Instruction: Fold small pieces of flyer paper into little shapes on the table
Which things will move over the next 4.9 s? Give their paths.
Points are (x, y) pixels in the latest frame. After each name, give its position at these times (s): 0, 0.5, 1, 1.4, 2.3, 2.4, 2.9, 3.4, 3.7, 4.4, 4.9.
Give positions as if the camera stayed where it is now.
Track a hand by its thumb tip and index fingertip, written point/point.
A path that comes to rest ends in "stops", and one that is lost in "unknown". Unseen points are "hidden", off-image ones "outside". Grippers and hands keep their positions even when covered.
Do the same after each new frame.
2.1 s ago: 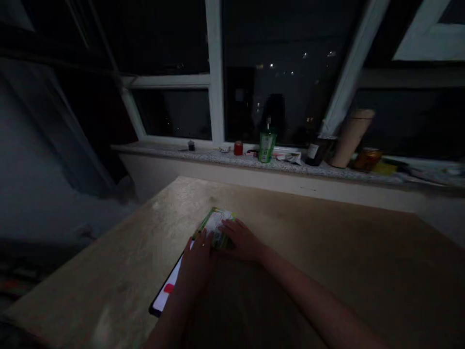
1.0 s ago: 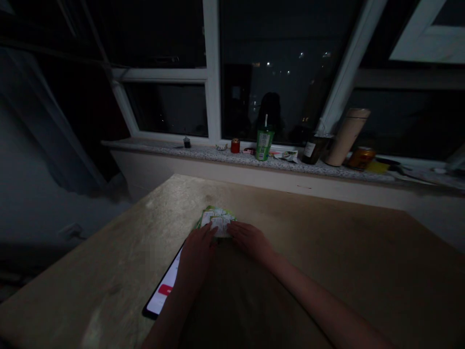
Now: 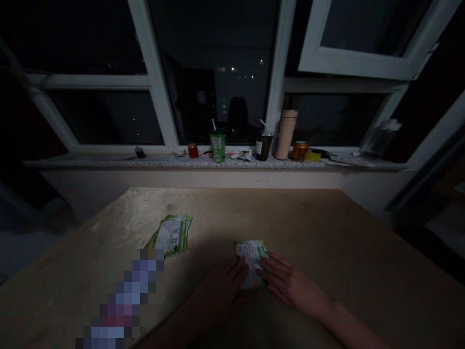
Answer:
green and white paper flyer: (252, 264) (260, 277) (261, 276) (257, 275) (256, 265) (256, 266) (255, 259) stops
left hand: (245, 298)/(250, 269) (248, 314)/(257, 281) (243, 306)/(256, 278) (244, 308)/(251, 279) (238, 299)/(248, 273) (239, 300)/(245, 282) (231, 287)/(240, 261) (257, 305)/(261, 266) stops
right hand: (265, 286)/(256, 274) (278, 317)/(267, 292) (279, 313)/(266, 289) (272, 309)/(260, 285) (266, 278)/(269, 282) (263, 273)/(268, 280) (262, 254)/(269, 261) stops

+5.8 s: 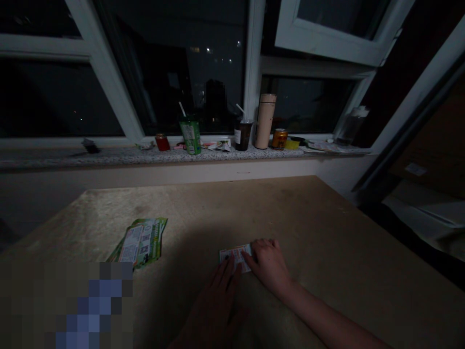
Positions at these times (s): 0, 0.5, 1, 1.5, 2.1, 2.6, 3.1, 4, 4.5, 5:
left hand: (242, 307)/(243, 269) (242, 306)/(242, 269) (243, 312)/(243, 267) (247, 311)/(242, 269) (233, 322)/(238, 276) (231, 306)/(237, 271) (232, 311)/(238, 274) (230, 309)/(238, 280) (226, 305)/(238, 279) (231, 315)/(236, 277)
right hand: (246, 252)/(252, 257) (246, 252)/(251, 255) (245, 252)/(250, 255) (252, 303)/(239, 270) (254, 304)/(240, 271) (250, 304)/(237, 268) (242, 301)/(233, 271) (244, 299)/(232, 270) (245, 314)/(234, 269) (248, 304)/(238, 268)

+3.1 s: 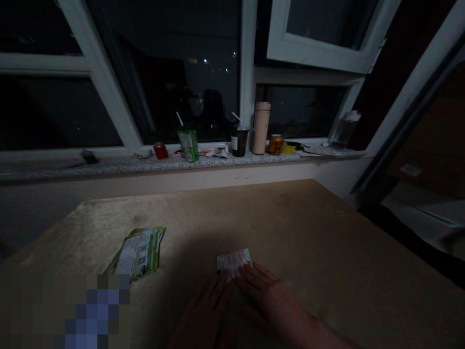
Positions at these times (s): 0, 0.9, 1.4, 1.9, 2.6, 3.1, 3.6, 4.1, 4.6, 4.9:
green and white paper flyer: (235, 265) (234, 265) (234, 264) (234, 265) (234, 267) (234, 266) (236, 269) (235, 276) (233, 274) (233, 268)
left hand: (233, 324)/(238, 284) (231, 322)/(239, 290) (226, 318)/(238, 289) (232, 328)/(236, 287) (218, 318)/(233, 289) (231, 324)/(230, 283) (229, 312)/(229, 278) (231, 301)/(239, 283) (222, 288)/(232, 277) (222, 287)/(231, 264)
right hand: (243, 312)/(233, 281) (245, 311)/(232, 280) (246, 327)/(234, 279) (249, 316)/(238, 277) (256, 293)/(240, 275) (254, 298)/(239, 282) (251, 321)/(237, 300) (249, 309)/(236, 289) (241, 290)/(239, 289) (238, 263)/(235, 264)

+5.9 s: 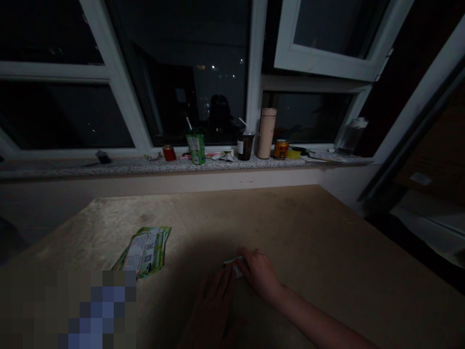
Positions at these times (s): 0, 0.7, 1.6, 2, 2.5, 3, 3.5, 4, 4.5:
right hand: (239, 260)/(238, 258) (238, 259)/(236, 259) (239, 259)/(234, 260) (240, 257)/(238, 253) (244, 297)/(231, 275) (246, 302)/(233, 275) (252, 304)/(238, 272) (249, 296)/(242, 270) (247, 301)/(236, 278)

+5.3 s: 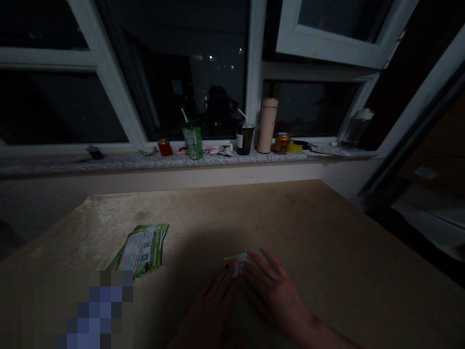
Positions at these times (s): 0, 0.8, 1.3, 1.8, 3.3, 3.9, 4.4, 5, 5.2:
left hand: (241, 334)/(245, 279) (237, 326)/(240, 275) (220, 302)/(234, 274) (215, 299)/(234, 278) (224, 318)/(238, 288) (224, 320)/(236, 281) (228, 326)/(240, 283) stops
right hand: (251, 288)/(238, 274) (249, 298)/(235, 271) (244, 309)/(231, 279) (245, 304)/(232, 280) (245, 311)/(233, 281) (248, 311)/(233, 279) (248, 308)/(235, 277) (251, 292)/(241, 270) (251, 288)/(241, 271)

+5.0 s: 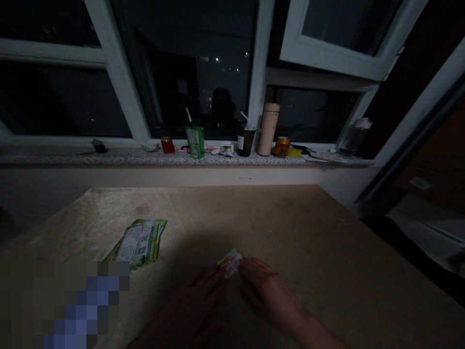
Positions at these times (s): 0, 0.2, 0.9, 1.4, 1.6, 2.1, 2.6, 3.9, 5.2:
left hand: (218, 323)/(233, 284) (221, 324)/(234, 281) (221, 324)/(234, 281) (223, 330)/(235, 283) (222, 328)/(234, 282) (221, 299)/(232, 271) (225, 308)/(239, 279) (221, 312)/(229, 274) (223, 336)/(231, 278)
right hand: (244, 290)/(234, 268) (243, 287)/(234, 270) (245, 282)/(237, 266) (244, 282)/(237, 266) (242, 284)/(232, 271) (241, 293)/(229, 276) (241, 291)/(229, 270) (245, 284)/(237, 270) (233, 264)/(237, 267)

